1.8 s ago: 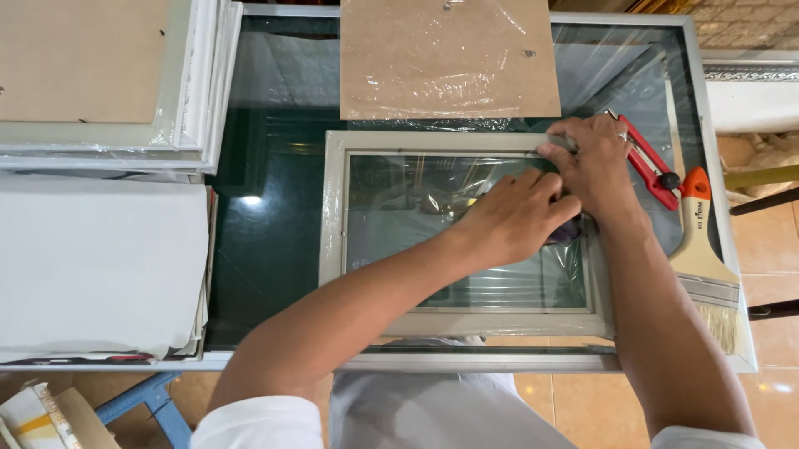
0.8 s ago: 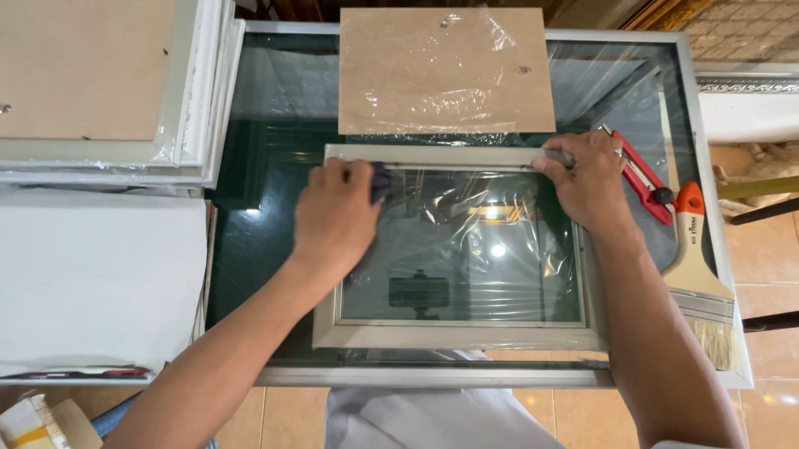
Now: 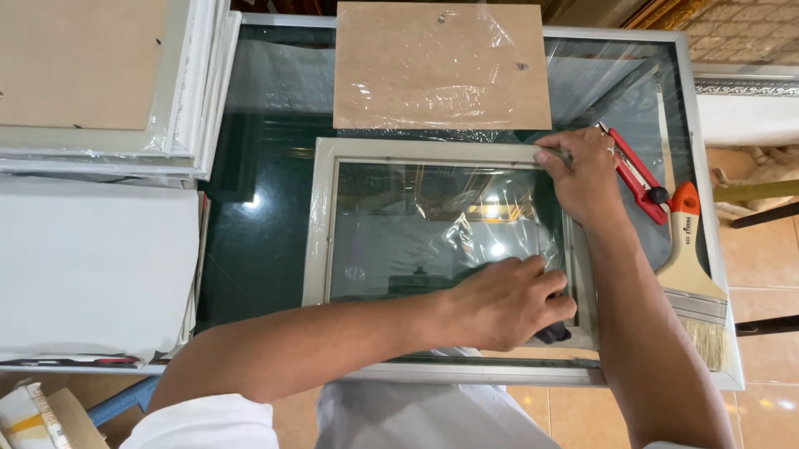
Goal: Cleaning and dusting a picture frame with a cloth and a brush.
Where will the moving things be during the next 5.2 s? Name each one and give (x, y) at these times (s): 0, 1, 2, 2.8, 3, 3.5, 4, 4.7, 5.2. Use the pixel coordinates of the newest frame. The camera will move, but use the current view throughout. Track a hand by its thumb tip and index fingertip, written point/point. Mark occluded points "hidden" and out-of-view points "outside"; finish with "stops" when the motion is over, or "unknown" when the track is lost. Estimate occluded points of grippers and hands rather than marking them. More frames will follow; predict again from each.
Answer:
dark cleaning cloth: (552, 331) (497, 325) (459, 259) (401, 279) (374, 171) (455, 303) (528, 177) (576, 175) (357, 172)
small gray-handled tool: (558, 155) (553, 153) (554, 154) (554, 155) (557, 154) (556, 153) (466, 149) (324, 143) (325, 147)
left hand: (543, 303)/(556, 305) (476, 327)/(494, 308) (433, 278)/(453, 251) (383, 283)/(397, 272) (365, 187)/(365, 165) (433, 294)/(451, 285) (532, 197)/(519, 170) (334, 150)/(330, 130) (335, 144)/(334, 147)
right hand: (540, 157)/(538, 145) (530, 159)/(540, 146) (532, 160)/(542, 146) (533, 164)/(541, 149) (536, 159)/(544, 147) (534, 160)/(543, 147) (598, 155)/(586, 136) (577, 185)/(601, 146) (369, 190)/(355, 153)

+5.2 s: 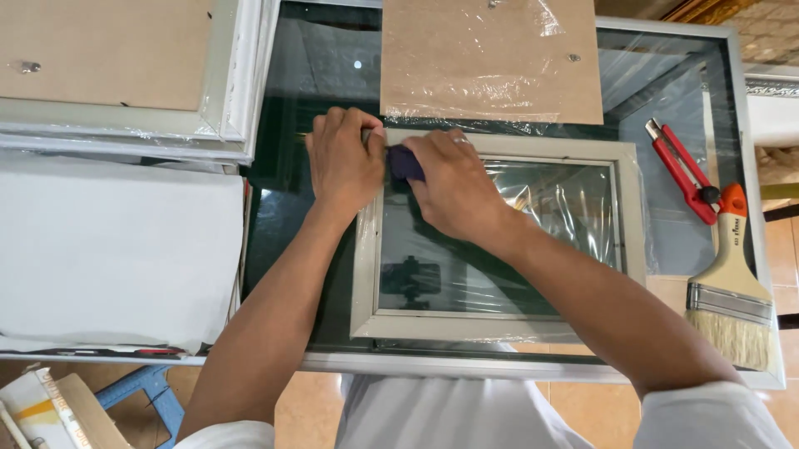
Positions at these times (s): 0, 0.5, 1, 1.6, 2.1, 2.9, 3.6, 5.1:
dark cleaning cloth: (403, 163) (426, 292) (568, 221) (446, 181) (435, 186) (419, 242) (426, 267) (598, 260)
right hand: (414, 183)/(403, 144) (439, 311)/(414, 259) (551, 246)/(593, 188) (449, 202)/(460, 172) (432, 205)/(424, 176) (419, 264)/(409, 237) (423, 288)/(413, 263) (598, 281)/(599, 249)

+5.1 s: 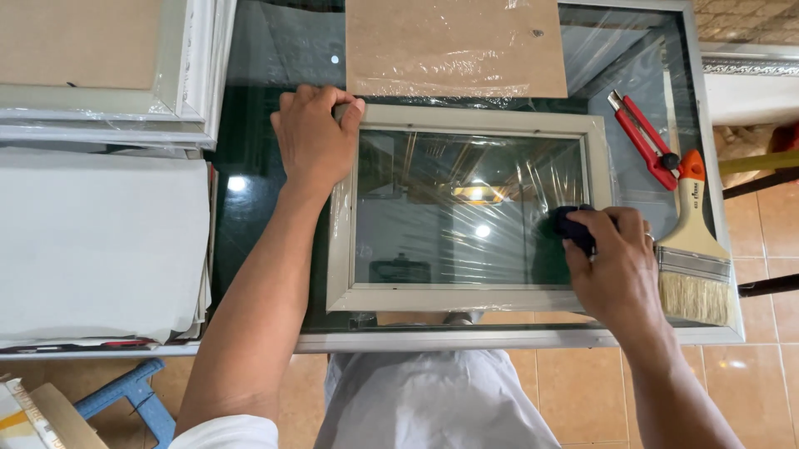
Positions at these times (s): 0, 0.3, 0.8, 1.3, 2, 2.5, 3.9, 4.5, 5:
dark cleaning cloth: (572, 227) (368, 221) (493, 181) (554, 161) (371, 187) (372, 132) (392, 225) (457, 187) (567, 174)
right hand: (573, 247)/(573, 216) (368, 249)/(356, 218) (488, 196)/(502, 167) (552, 182)/(561, 155) (383, 205)/(366, 187) (381, 155)/(373, 139) (395, 253)/(392, 227) (447, 207)/(472, 165) (562, 186)/(591, 170)

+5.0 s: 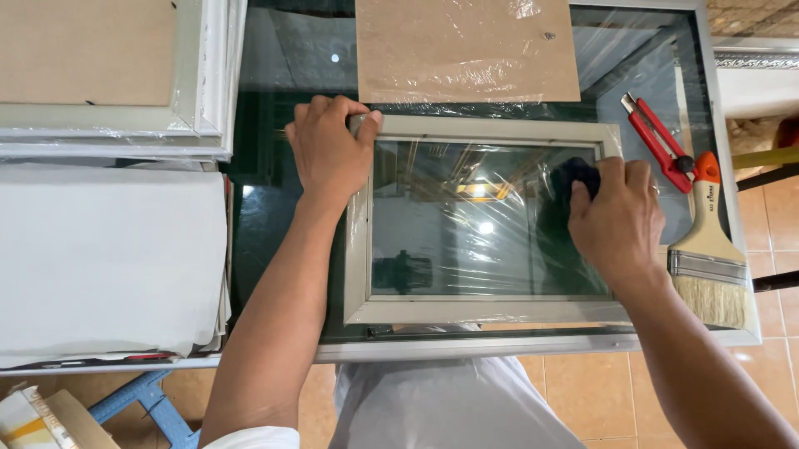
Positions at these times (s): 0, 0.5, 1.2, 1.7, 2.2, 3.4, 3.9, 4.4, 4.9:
dark cleaning cloth: (578, 178) (429, 162) (438, 163) (388, 158) (558, 159) (499, 178) (380, 178) (515, 190) (560, 216)
right hand: (573, 191)/(603, 174) (438, 184)/(444, 157) (444, 184)/(451, 157) (386, 185)/(395, 161) (547, 178)/(577, 158) (500, 195)/(512, 168) (379, 206)/(385, 177) (516, 210)/(532, 182) (556, 236)/(578, 208)

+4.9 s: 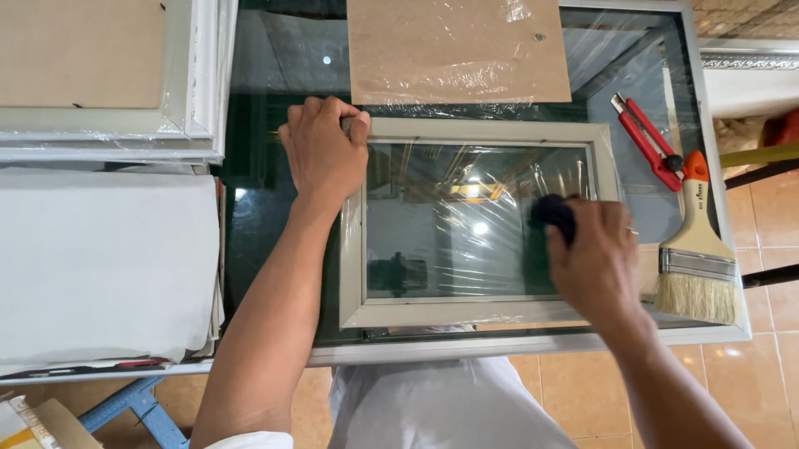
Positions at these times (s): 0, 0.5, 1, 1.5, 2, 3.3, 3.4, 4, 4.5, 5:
dark cleaning cloth: (553, 216) (414, 224) (376, 202) (487, 174) (571, 166) (525, 165) (559, 164) (561, 165) stops
right hand: (550, 235)/(571, 208) (418, 250)/(419, 214) (372, 232)/(377, 203) (485, 197)/(501, 174) (560, 188)/(589, 163) (525, 183)/(524, 156) (558, 181)/(559, 156) (550, 185)/(578, 145) (548, 188)/(571, 149) (550, 191)/(573, 152)

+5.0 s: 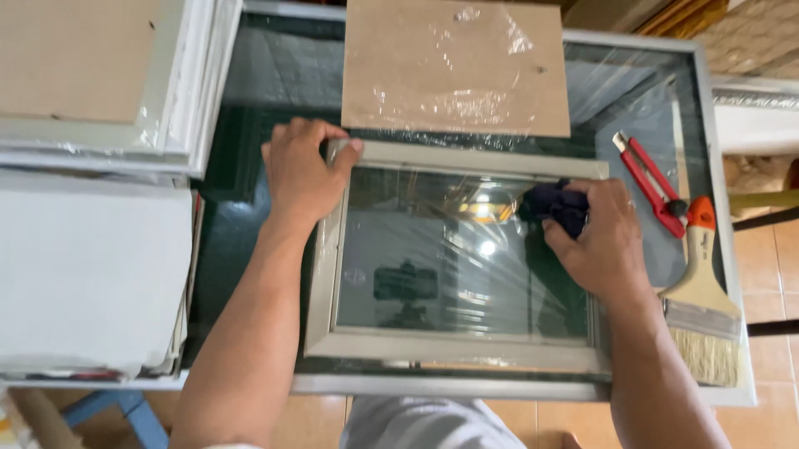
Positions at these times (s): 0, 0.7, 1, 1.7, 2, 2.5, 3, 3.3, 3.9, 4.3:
dark cleaning cloth: (556, 207) (503, 225) (355, 212) (369, 226) (494, 231) (413, 235) (540, 246) (348, 258) (415, 191) (535, 253)
right hand: (544, 228)/(569, 189) (503, 247)/(515, 208) (365, 225)/(363, 192) (378, 252)/(377, 200) (501, 255)/(506, 216) (418, 264)/(424, 223) (536, 271)/(562, 237) (352, 289)/(350, 244) (421, 223)/(431, 183) (534, 281)/(552, 243)

